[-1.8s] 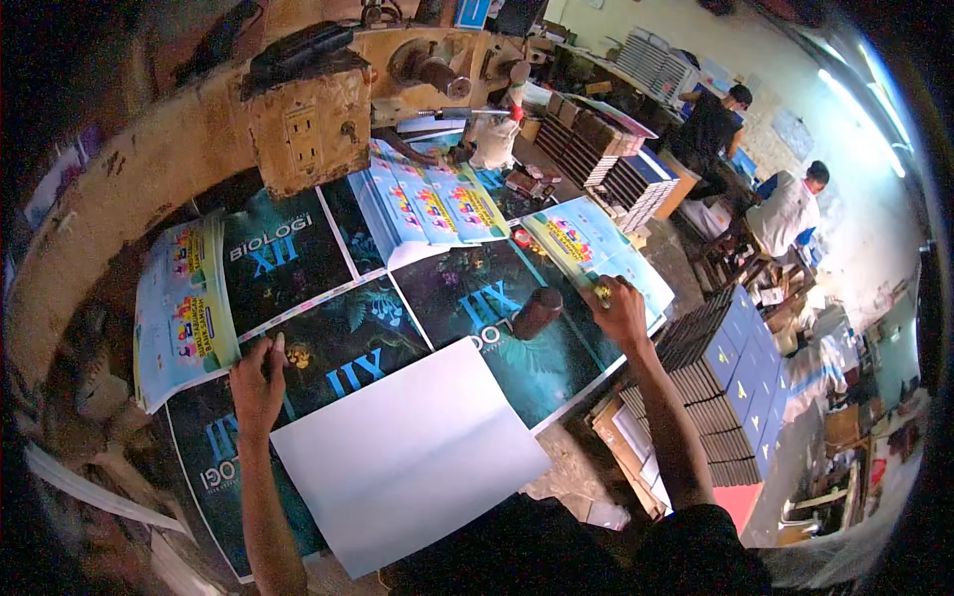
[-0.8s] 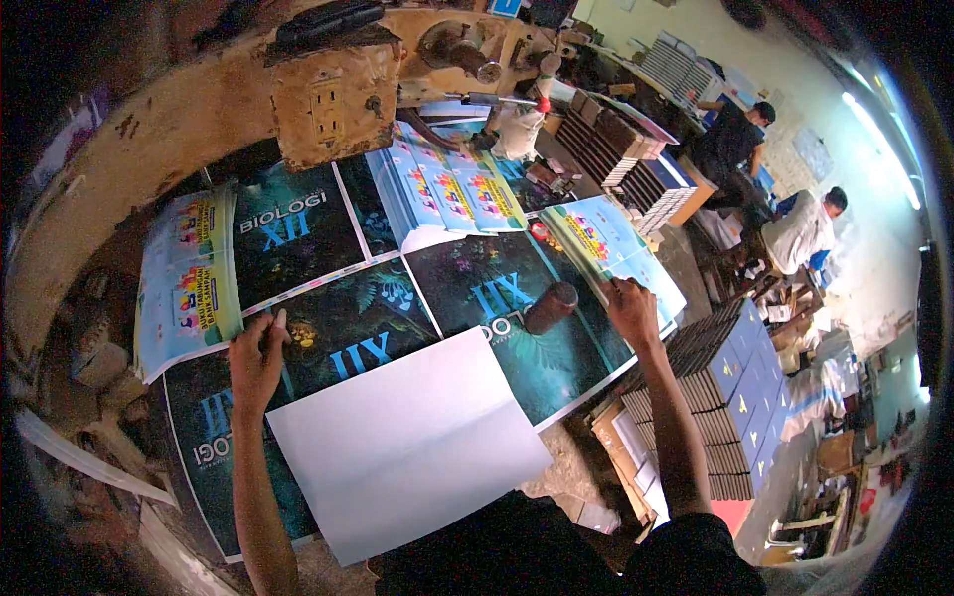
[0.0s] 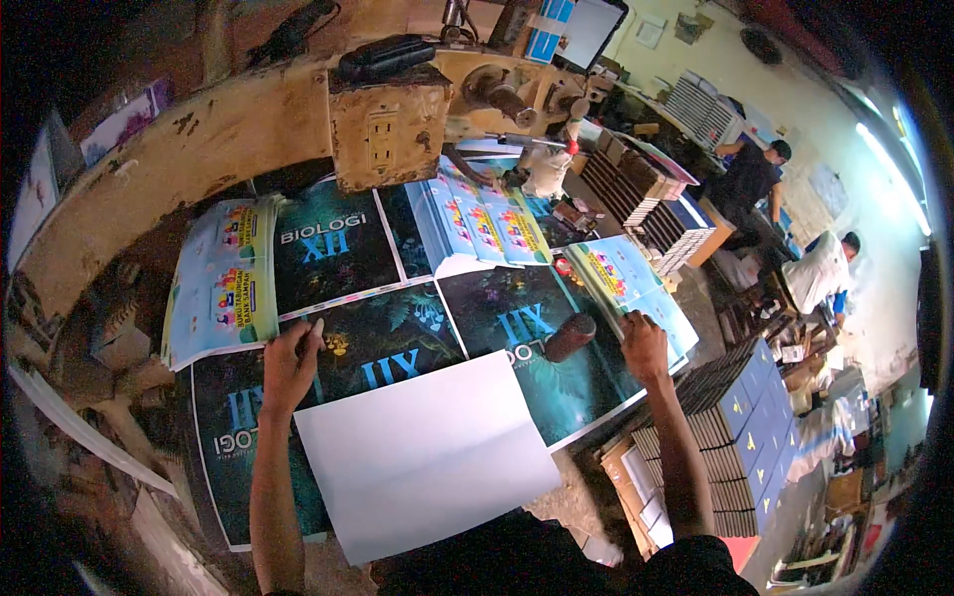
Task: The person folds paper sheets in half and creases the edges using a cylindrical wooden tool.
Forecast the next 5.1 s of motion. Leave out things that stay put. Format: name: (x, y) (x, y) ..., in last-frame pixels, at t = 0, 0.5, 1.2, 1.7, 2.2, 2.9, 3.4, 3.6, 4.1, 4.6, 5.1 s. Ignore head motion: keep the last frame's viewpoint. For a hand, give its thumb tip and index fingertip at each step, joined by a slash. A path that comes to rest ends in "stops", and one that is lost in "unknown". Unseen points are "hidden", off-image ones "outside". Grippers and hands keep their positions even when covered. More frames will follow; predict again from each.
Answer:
printed cover sheet with white back: (632, 295) (633, 299) (640, 191) (500, 330) (422, 413) (468, 479) (442, 478) (444, 478) (445, 480) (422, 432) (426, 434)
left hand: (317, 327)/(312, 344) (316, 328)/(312, 345) (290, 320)/(291, 338) (386, 506)/(346, 450) (369, 466)/(266, 389) (343, 530)/(353, 500) (343, 535)/(353, 512) (343, 536)/(351, 514) (339, 531)/(344, 511) (357, 485)/(289, 438) (442, 400)/(421, 348)
right hand: (625, 330)/(624, 320) (625, 326)/(627, 318) (776, 217)/(769, 208) (665, 338)/(654, 323) (561, 379)/(541, 369) (590, 441)/(573, 419) (557, 465)/(527, 448) (555, 467)/(528, 448) (551, 466)/(535, 437) (502, 428)/(518, 379) (499, 429)/(510, 385)

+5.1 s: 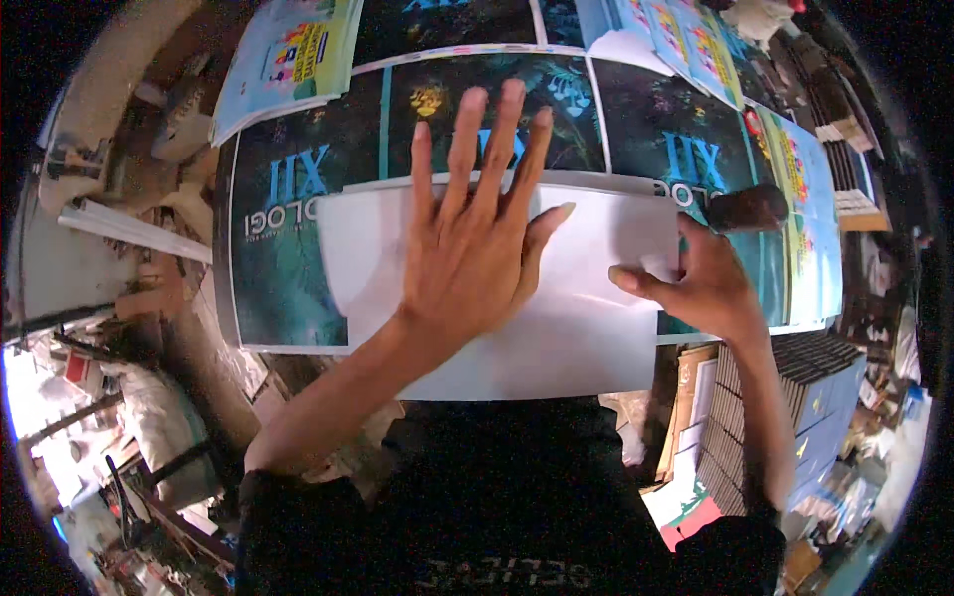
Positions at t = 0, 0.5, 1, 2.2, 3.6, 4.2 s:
dark brown cylindrical wooden tool: (747, 209) (742, 198) (695, 320) (655, 311) (682, 304) (601, 268)
printed cover sheet with white back: (514, 250) (509, 252) (492, 257) (491, 254) (483, 245) (493, 228)
left hand: (554, 211)/(545, 123) (524, 198)/(486, 130) (480, 190)/(412, 108) (579, 206)/(571, 134) (640, 222)/(644, 153) (657, 221)/(657, 156)
right hand: (615, 281)/(648, 228) (742, 141)/(733, 146) (674, 237)/(637, 278) (676, 216)/(634, 263) (773, 243)/(721, 279) (706, 251)/(721, 204)

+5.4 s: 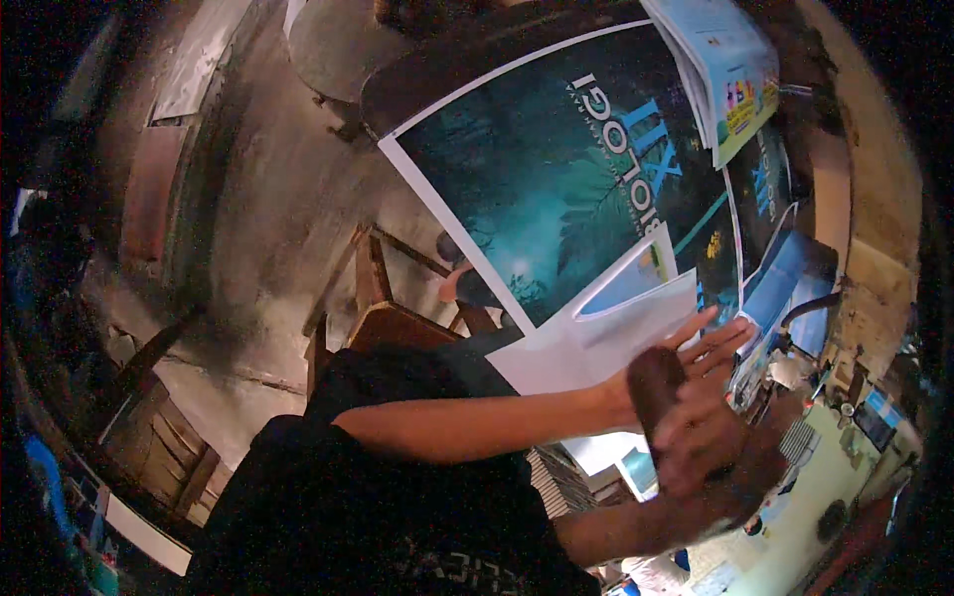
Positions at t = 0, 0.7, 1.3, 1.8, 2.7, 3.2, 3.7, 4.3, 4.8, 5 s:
dark brown cylindrical wooden tool: (666, 405) (617, 346) (666, 427) (667, 447) (680, 445) (697, 455) (681, 451) (542, 325) (672, 452) (690, 452)
printed cover sheet with white back: (634, 331) (631, 306) (670, 364) (649, 358) (664, 351) (659, 346) (638, 340) (645, 348) (655, 350) (678, 376)
left hand: (705, 391)/(740, 348) (706, 374)/(728, 326) (688, 331)/(727, 292) (627, 379)/(671, 382) (641, 398)/(668, 399) (645, 396)/(665, 395) (661, 401)/(666, 399) (655, 394)/(671, 399) (658, 384)/(671, 393) (664, 377)/(736, 343)
right hand: (720, 360)/(757, 345) (714, 348)/(725, 336) (705, 426)/(658, 444) (678, 436)/(685, 418) (708, 434)/(671, 441) (734, 453)/(692, 458) (706, 503)/(668, 466) (543, 404)/(570, 368) (683, 445)/(664, 443) (712, 451)/(694, 440)

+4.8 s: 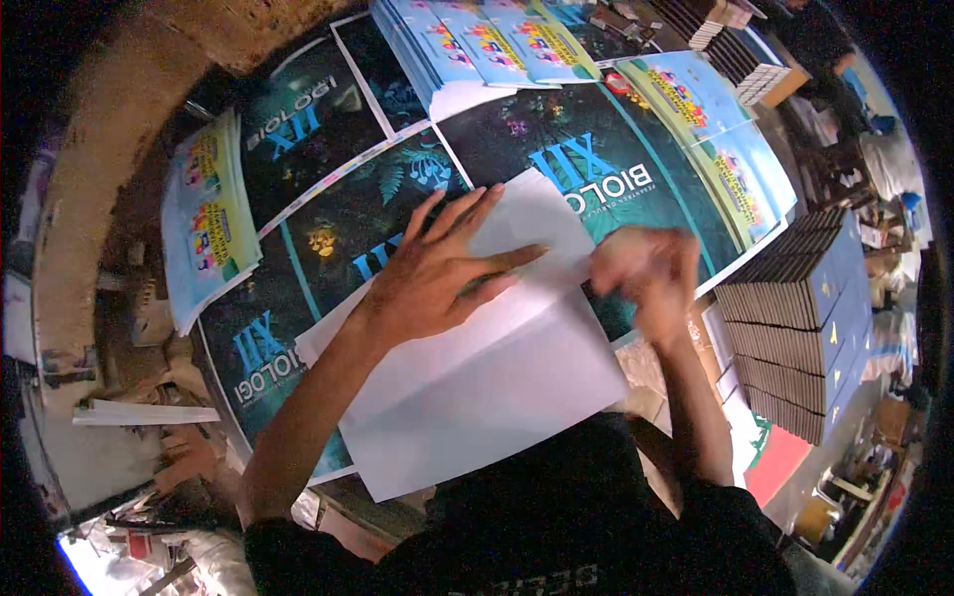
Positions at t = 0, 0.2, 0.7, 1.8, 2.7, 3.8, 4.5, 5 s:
dark brown cylindrical wooden tool: (619, 271) (664, 195) (672, 197) stops
printed cover sheet with white back: (484, 390) (484, 390) (484, 390) (484, 390) (484, 390) (454, 371) (444, 344) (435, 335)
printed cover sheet with white back: (452, 295) (465, 287) (455, 292) (441, 356) (436, 292) (447, 357) (438, 338) (429, 331)
left hand: (510, 279)/(539, 246) (477, 295)/(417, 190) (401, 414)/(339, 362) (312, 481)/(280, 423) (361, 364)/(352, 351) (352, 401)/(306, 377) (329, 416)/(266, 394) (327, 411)/(293, 402)
right hand: (599, 262)/(603, 280) (678, 146)/(656, 175) (654, 252)/(661, 215) (640, 384)/(652, 183) (532, 293)/(529, 244) (557, 307)/(563, 253) (588, 306)/(591, 263) (564, 316)/(568, 268)

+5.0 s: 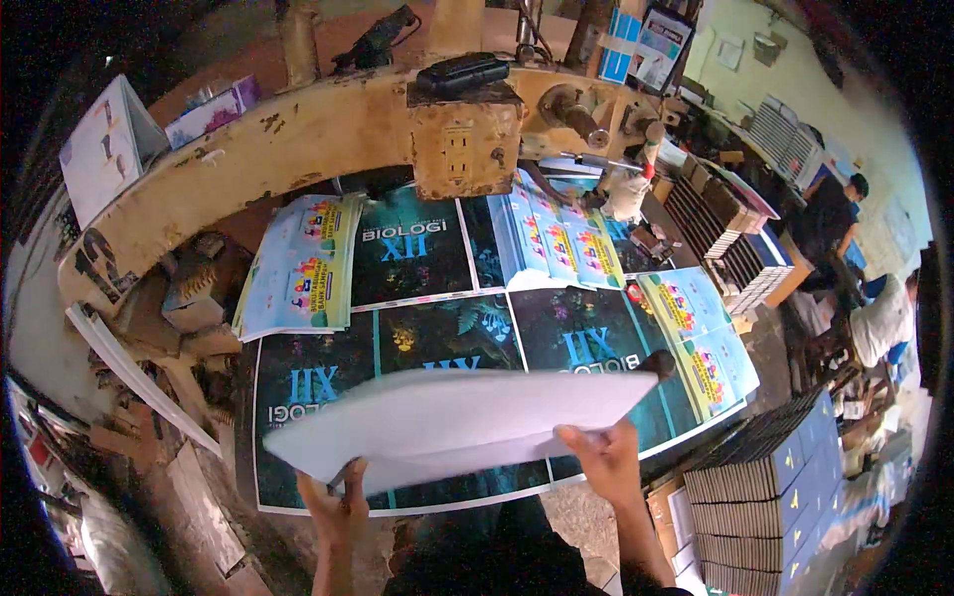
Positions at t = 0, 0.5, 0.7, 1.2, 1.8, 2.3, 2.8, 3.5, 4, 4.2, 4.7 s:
printed cover sheet with white back: (465, 429) (451, 432) (446, 435) (450, 431) (448, 412) (464, 433) (464, 443) (465, 452) (461, 479) (466, 469) (464, 447)
printed cover sheet with white back: (465, 423) (451, 432) (447, 436) (451, 433) (447, 412) (463, 434) (463, 443) (464, 453) (460, 480) (464, 470) (463, 448)
left hand: (357, 455)/(329, 437) (374, 440)/(347, 416) (369, 444)/(346, 420) (374, 446)/(342, 412) (337, 448)/(306, 422) (335, 477)/(316, 461) (324, 478)/(303, 471) (350, 482)/(319, 454) (322, 479)/(310, 468) (319, 475)/(303, 463) (360, 468)/(328, 452)
right hand: (560, 435)/(569, 405) (664, 162)/(679, 113) (653, 127)/(666, 85) (644, 124)/(653, 84) (574, 422)/(576, 410) (585, 449)/(593, 433) (597, 440)/(605, 430) (567, 457)/(573, 440) (552, 468)/(564, 455) (556, 468)/(564, 448) (542, 438)/(545, 421)

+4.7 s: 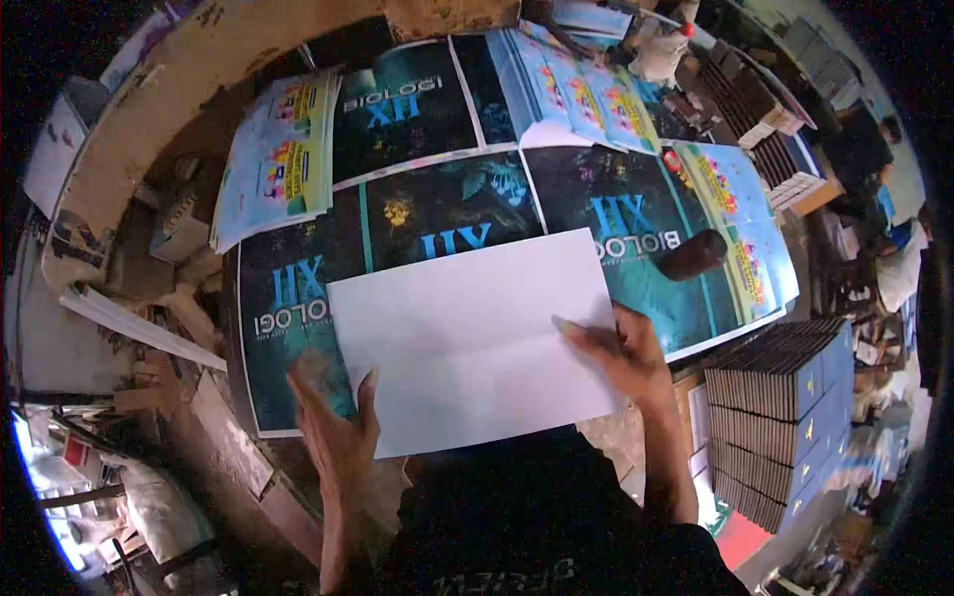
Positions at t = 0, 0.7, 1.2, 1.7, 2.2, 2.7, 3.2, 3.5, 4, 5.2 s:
dark brown cylindrical wooden tool: (692, 255) (692, 255) (692, 255) (692, 255) (692, 255) (692, 255) (710, 252) (706, 256) (500, 333) (604, 311)
printed cover sheet with white back: (477, 343) (478, 351) (480, 355) (478, 358) (470, 299) (461, 300) (466, 294) stops
left hand: (360, 375)/(324, 360) (364, 431)/(374, 397) (366, 418)/(367, 382) (372, 394)/(354, 364) (383, 343)/(332, 298) (490, 267)/(470, 194) (493, 251)/(455, 202) (476, 246)/(439, 197) (486, 262)/(462, 215) (572, 264)/(547, 212)
right hand: (570, 330)/(573, 309) (634, 389)/(598, 344) (620, 389)/(596, 345) (601, 361)/(601, 327) (571, 301)/(580, 261) (566, 302)/(583, 252) (707, 203)/(704, 216) (735, 178)/(717, 239) (459, 271)/(492, 328) (616, 240)/(603, 287)

